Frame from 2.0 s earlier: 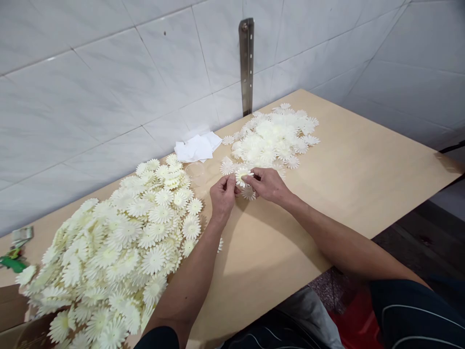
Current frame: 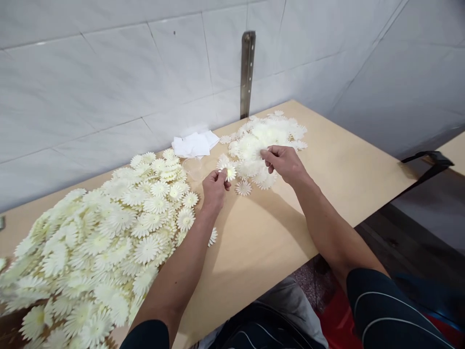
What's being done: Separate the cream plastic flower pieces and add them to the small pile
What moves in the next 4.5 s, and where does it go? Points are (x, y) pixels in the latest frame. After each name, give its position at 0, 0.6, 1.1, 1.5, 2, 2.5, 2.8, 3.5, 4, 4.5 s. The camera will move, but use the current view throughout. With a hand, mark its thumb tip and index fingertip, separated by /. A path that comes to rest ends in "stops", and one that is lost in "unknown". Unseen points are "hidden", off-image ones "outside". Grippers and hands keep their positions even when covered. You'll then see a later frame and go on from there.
stack of cream plastic flower pieces: (229, 172) (237, 173) (239, 178) (240, 180) (238, 177) (242, 179) (240, 177) (244, 184) (237, 175) (237, 176)
thin cream plastic flower piece: (259, 153) (266, 144) hidden hidden hidden hidden hidden hidden hidden hidden
thin cream plastic flower piece: hidden hidden hidden hidden hidden hidden hidden hidden (247, 182) (260, 169)
left hand: (230, 163)/(224, 177) (237, 166)/(232, 174) (238, 168)/(236, 176) (243, 168)/(237, 177) (236, 167)/(233, 177) (243, 171)/(239, 172) (238, 167)/(236, 176) (245, 168)/(240, 183) (236, 163)/(231, 178) (239, 163)/(232, 178)
right hand: (256, 149)/(268, 162) (268, 137)/(271, 146) (236, 172)/(253, 180) (234, 175)/(248, 185) (236, 175)/(244, 180) (239, 175)/(249, 184) (240, 173)/(246, 181) (235, 177)/(254, 188) (244, 176)/(256, 186) (256, 163)/(263, 172)

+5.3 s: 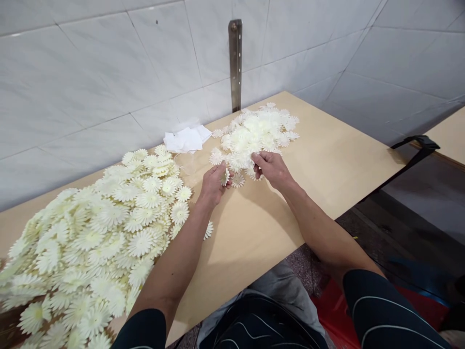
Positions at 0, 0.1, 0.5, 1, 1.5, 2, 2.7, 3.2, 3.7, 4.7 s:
left hand: (232, 159)/(227, 171) (235, 163)/(229, 171) (237, 159)/(234, 172) (240, 167)/(235, 169) (231, 163)/(228, 164) (228, 165)/(226, 161) (225, 165)/(224, 161) (230, 169)/(228, 163) (213, 161)/(215, 164) (227, 162)/(225, 167)
right hand: (248, 151)/(255, 167) (244, 155)/(254, 166) (239, 161)/(254, 173) (232, 168)/(248, 179) (232, 174)/(248, 179) (237, 168)/(250, 175) (243, 153)/(258, 166) (250, 131)/(254, 136) (232, 153)/(240, 167) (223, 162)/(239, 172)

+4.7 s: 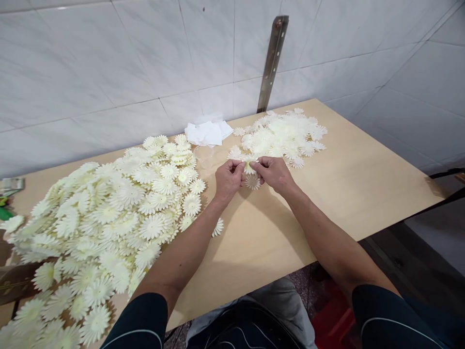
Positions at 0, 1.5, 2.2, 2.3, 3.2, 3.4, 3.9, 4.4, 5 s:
stack of cream plastic flower pieces: (248, 168) (239, 165) (244, 169) (246, 171) (245, 171) (246, 168) (247, 167) (248, 161) (248, 172)
left hand: (247, 161)/(243, 166) (238, 158)/(231, 162) (255, 166)/(250, 163) (251, 166)/(249, 166) (249, 155)/(248, 164) (252, 153)/(248, 166) (248, 160)/(244, 159) (247, 159)/(244, 155) (251, 160)/(248, 166)
right hand: (244, 160)/(258, 173) (251, 157)/(265, 171) (255, 150)/(262, 172) (253, 152)/(261, 173) (256, 151)/(266, 166) (253, 154)/(264, 170) (268, 145)/(277, 141) (242, 162)/(250, 168) (243, 160)/(260, 173)

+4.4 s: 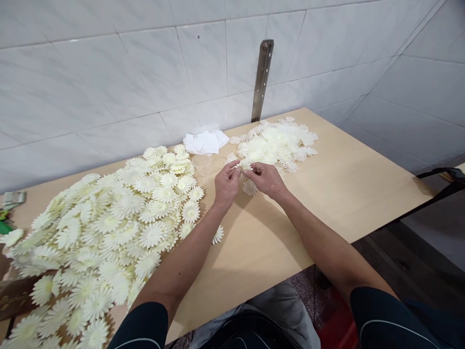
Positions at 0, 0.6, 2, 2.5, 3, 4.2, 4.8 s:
stack of cream plastic flower pieces: (244, 168) (245, 178) stops
left hand: (243, 166)/(240, 162) (247, 166)/(244, 172) (253, 169)/(242, 174) (243, 161)/(241, 172) (249, 162)/(243, 175) (244, 167)/(244, 171) (246, 163)/(241, 174)
right hand: (238, 169)/(246, 174) (239, 167)/(256, 179) (238, 173)/(255, 180) (240, 165)/(254, 177) (237, 173)/(255, 182) (242, 167)/(262, 177) (238, 171)/(256, 180)

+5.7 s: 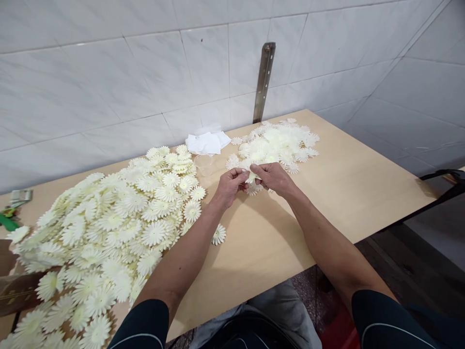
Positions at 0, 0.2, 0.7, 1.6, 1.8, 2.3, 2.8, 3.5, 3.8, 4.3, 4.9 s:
stack of cream plastic flower pieces: (251, 176) (247, 175) (240, 169) (243, 179) (244, 179) (245, 180) (248, 183) (237, 174) (241, 176) (244, 179) (248, 183)
left hand: (255, 170)/(244, 175) (250, 165)/(241, 174) (241, 161)/(232, 169) (248, 162)/(247, 173) (253, 161)/(248, 176) (252, 167)/(243, 175) (257, 173)/(250, 177) (239, 161)/(232, 173) (243, 166)/(237, 177) (248, 174)/(244, 175) (256, 171)/(252, 173)
right hand: (244, 165)/(258, 181) (244, 175)/(257, 182) (247, 171)/(263, 177) (248, 165)/(267, 174) (246, 170)/(265, 178) (247, 181)/(265, 182) (246, 182)/(268, 182) (252, 172)/(267, 178) (252, 162)/(268, 173) (253, 165)/(267, 172) (247, 177)/(265, 182)

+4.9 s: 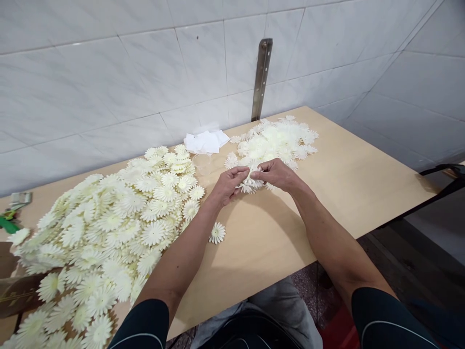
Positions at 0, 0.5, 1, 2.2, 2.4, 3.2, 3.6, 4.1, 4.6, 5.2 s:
stack of cream plastic flower pieces: (246, 181) (246, 180) (240, 177) (242, 179) (243, 179) (244, 176) (248, 149) (245, 146) hidden hidden
stack of cream plastic flower pieces: (217, 232) (217, 232) (217, 232) (217, 232) (217, 232) (217, 232) (217, 232) (217, 232) (219, 231) (220, 196)
left hand: (255, 169)/(251, 171) (255, 171)/(247, 175) (247, 162)/(242, 171) (245, 157)/(246, 171) (248, 161)/(248, 170) (245, 168)/(242, 173) (249, 149)/(247, 153) (243, 145)/(244, 144) (222, 237)/(222, 218) (219, 197)/(221, 189)
right hand: (245, 176)/(263, 180) (246, 174)/(265, 180) (261, 151)/(265, 154) (252, 155)/(260, 174) (251, 154)/(257, 176) (263, 147)/(266, 166) (263, 143)/(264, 144) (278, 135)/(278, 141) (235, 179)/(235, 185) (227, 199)/(222, 190)

